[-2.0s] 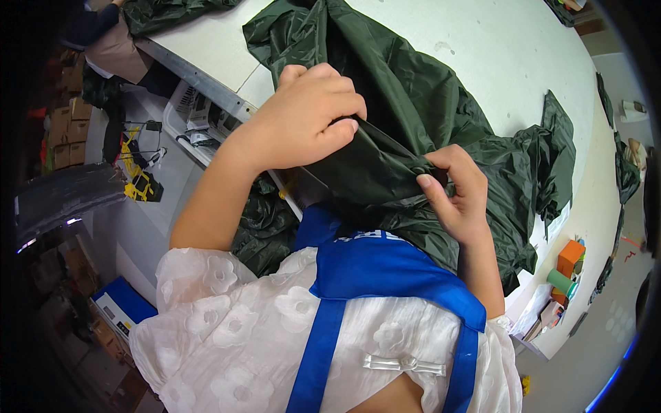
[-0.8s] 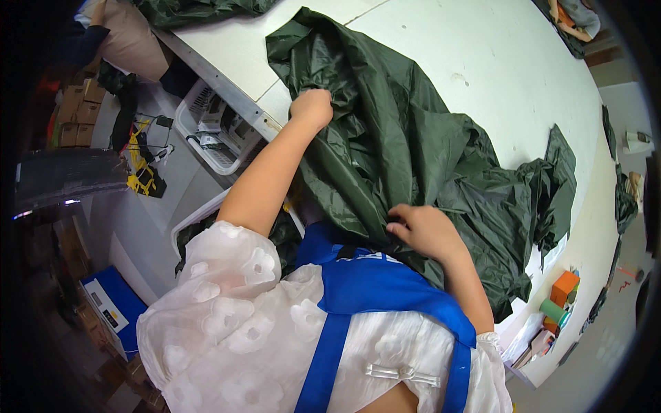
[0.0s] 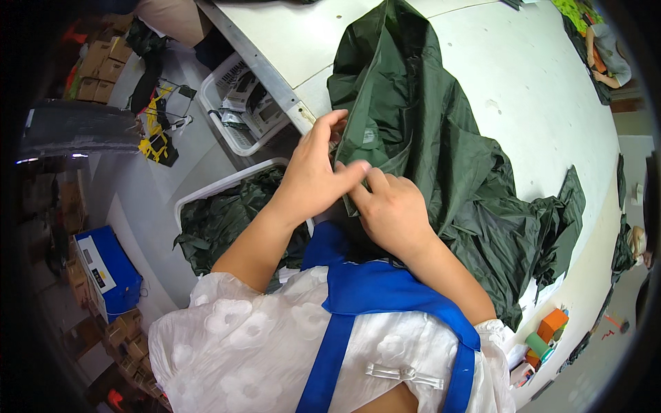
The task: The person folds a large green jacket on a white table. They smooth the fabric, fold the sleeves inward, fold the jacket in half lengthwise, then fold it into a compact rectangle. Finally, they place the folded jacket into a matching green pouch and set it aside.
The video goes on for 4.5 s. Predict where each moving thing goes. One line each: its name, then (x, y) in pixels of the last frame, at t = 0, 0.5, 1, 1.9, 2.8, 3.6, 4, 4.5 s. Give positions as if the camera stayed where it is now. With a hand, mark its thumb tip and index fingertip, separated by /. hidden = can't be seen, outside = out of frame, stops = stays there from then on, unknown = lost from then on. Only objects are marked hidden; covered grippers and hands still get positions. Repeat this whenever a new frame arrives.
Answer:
large dark green jacket: (434, 165) (407, 180) (440, 179) (454, 198) (448, 205) (480, 205) (478, 223) (577, 206)
left hand: (356, 163)/(344, 115) (325, 177)/(322, 106) (403, 129)/(407, 98) (441, 158)/(459, 135) (274, 61)/(286, 59) outside outside unknown
right hand: (369, 208)/(350, 171) (415, 138)/(442, 113) (480, 178)/(470, 152) (505, 173)/(490, 161) (544, 211)/(540, 217) (569, 340)/(567, 335) (599, 327)/(596, 325) unknown

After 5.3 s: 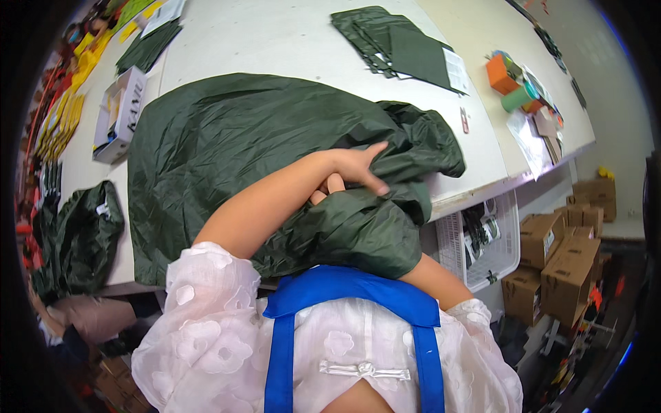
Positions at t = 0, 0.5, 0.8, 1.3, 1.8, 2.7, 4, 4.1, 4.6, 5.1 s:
large dark green jacket: (284, 150) (279, 176) (231, 202) (279, 161) (290, 155) (290, 145) (291, 184) (292, 186) (294, 167) (249, 142)
left hand: (373, 187)/(380, 149) (170, 161)/(192, 123) (86, 255)/(84, 233) (269, 125)/(259, 90) (280, 234)/(261, 205) (247, 145)/(238, 123) (238, 231)/(209, 230) (239, 233)/(208, 227) (186, 226)/(185, 228) (68, 291)/(66, 279)
right hand: (325, 244)/(315, 229) (357, 226)/(370, 205) (350, 224)/(349, 216) unknown

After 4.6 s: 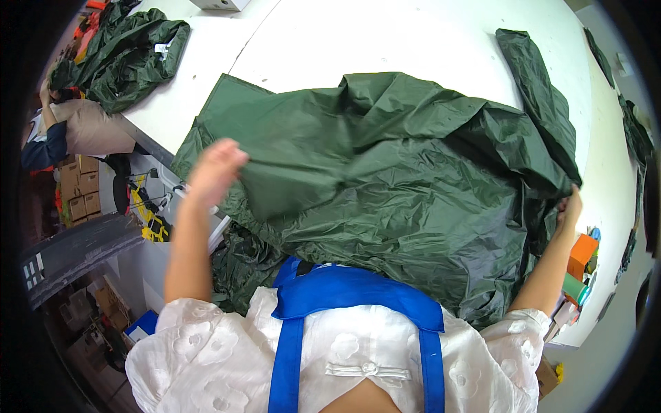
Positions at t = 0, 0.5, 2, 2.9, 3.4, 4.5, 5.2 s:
large dark green jacket: (382, 186) (372, 193) (394, 143) (422, 220) (438, 227) (426, 220) (429, 231)
left hand: (229, 151)/(228, 150) (57, 160)/(61, 140) (294, 174)/(299, 143) (306, 211)/(318, 206) (390, 297)/(403, 288) (396, 292)/(422, 297) (394, 295)/(409, 297)
right hand: (577, 185)/(571, 192) (610, 233)/(606, 218) (472, 307)/(467, 302) (450, 346)/(455, 340) (461, 336)/(462, 330) (423, 327)/(428, 321) (475, 377)/(477, 362)

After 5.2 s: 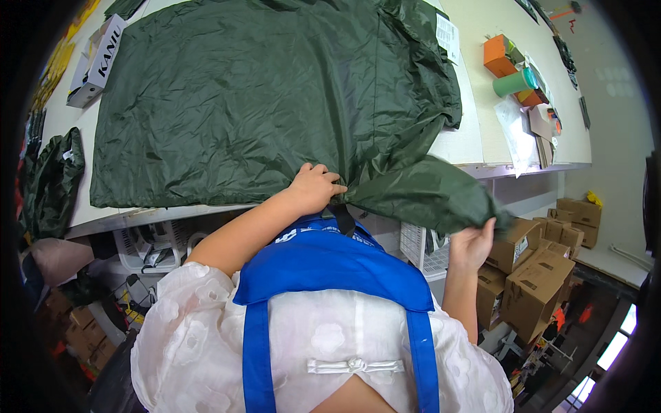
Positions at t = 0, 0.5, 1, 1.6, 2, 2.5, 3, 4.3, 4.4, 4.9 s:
large dark green jacket: (289, 108) (288, 97) (271, 109) (242, 111) (194, 121) (170, 134) (174, 130) (217, 123) (220, 121) (222, 120)
left hand: (324, 196)/(343, 190) (333, 181)/(331, 187) (326, 228)/(324, 215) (166, 162)/(162, 162) (147, 192)/(147, 188) (161, 176)/(174, 151) (169, 197)/(163, 168) (147, 147)/(146, 144) (149, 147)/(149, 144) (141, 198)/(125, 207)
right hand: (485, 213)/(472, 196) (422, 115)/(429, 93) (430, 106)/(435, 100) (314, 157)/(317, 134) (280, 131)/(276, 126) (215, 159)/(215, 145) (209, 141)/(206, 127) (320, 143)/(333, 121) (319, 142)/(333, 121) (358, 199)/(341, 183)

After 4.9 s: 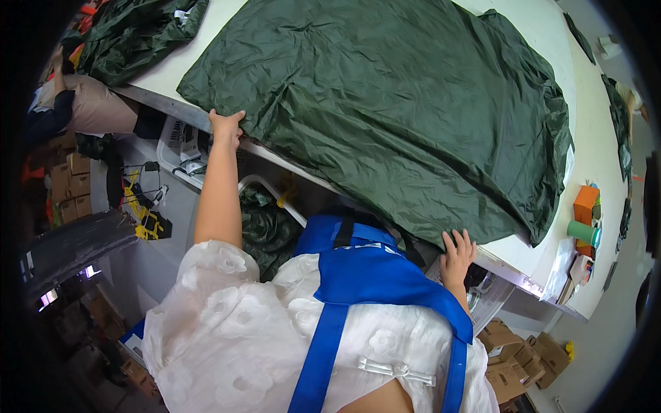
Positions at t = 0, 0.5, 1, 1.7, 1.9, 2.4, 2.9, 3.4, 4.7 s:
large dark green jacket: (393, 114) (405, 114) (415, 106) (447, 139) (443, 131) (430, 118) (393, 109) (369, 100) (450, 114)
left hand: (245, 115)/(216, 110) (221, 64)/(221, 60) (381, 126)/(390, 103) (364, 124)/(375, 103) (366, 123)/(378, 102) (416, 179)/(436, 169) (368, 150)/(372, 124) (298, 71)/(297, 51) (517, 153)/(525, 134)
right hand: (447, 255)/(446, 235) (514, 227)/(520, 218) (502, 164)/(514, 156) (524, 248)/(522, 245) (518, 230)/(517, 229) (523, 222)/(521, 230) (454, 179)/(464, 156) (462, 201)/(469, 173) (603, 105)/(595, 91)

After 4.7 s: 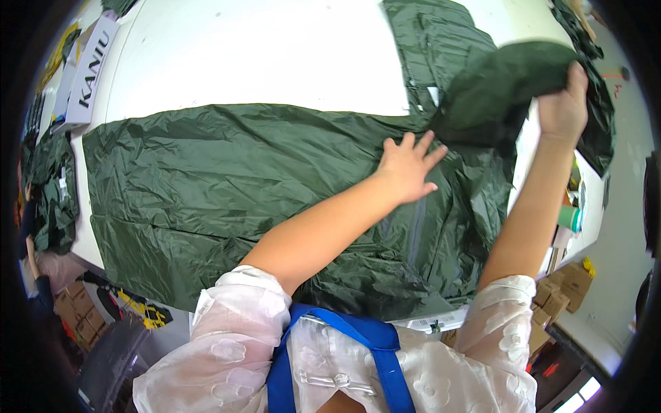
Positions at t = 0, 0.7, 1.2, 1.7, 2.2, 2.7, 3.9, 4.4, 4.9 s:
large dark green jacket: (299, 196) (302, 219) (323, 222) (260, 228) (202, 288) (197, 294) (238, 208) (224, 238) (259, 280)
left hand: (431, 186)/(441, 148) (324, 158)/(319, 128) (413, 118)/(398, 114) (152, 169)/(134, 164) (178, 267)/(174, 264) (179, 280)/(178, 238) (196, 132)/(195, 106) (161, 142)/(163, 132) (211, 309)/(196, 281)
right hand: (576, 68)/(556, 44) (465, 248)/(477, 219) (463, 251)/(464, 246) (383, 204)/(398, 172) (232, 236)/(226, 226) (237, 243)/(241, 223) (404, 137)/(403, 111) (441, 192)/(455, 185) (379, 319)/(376, 314)

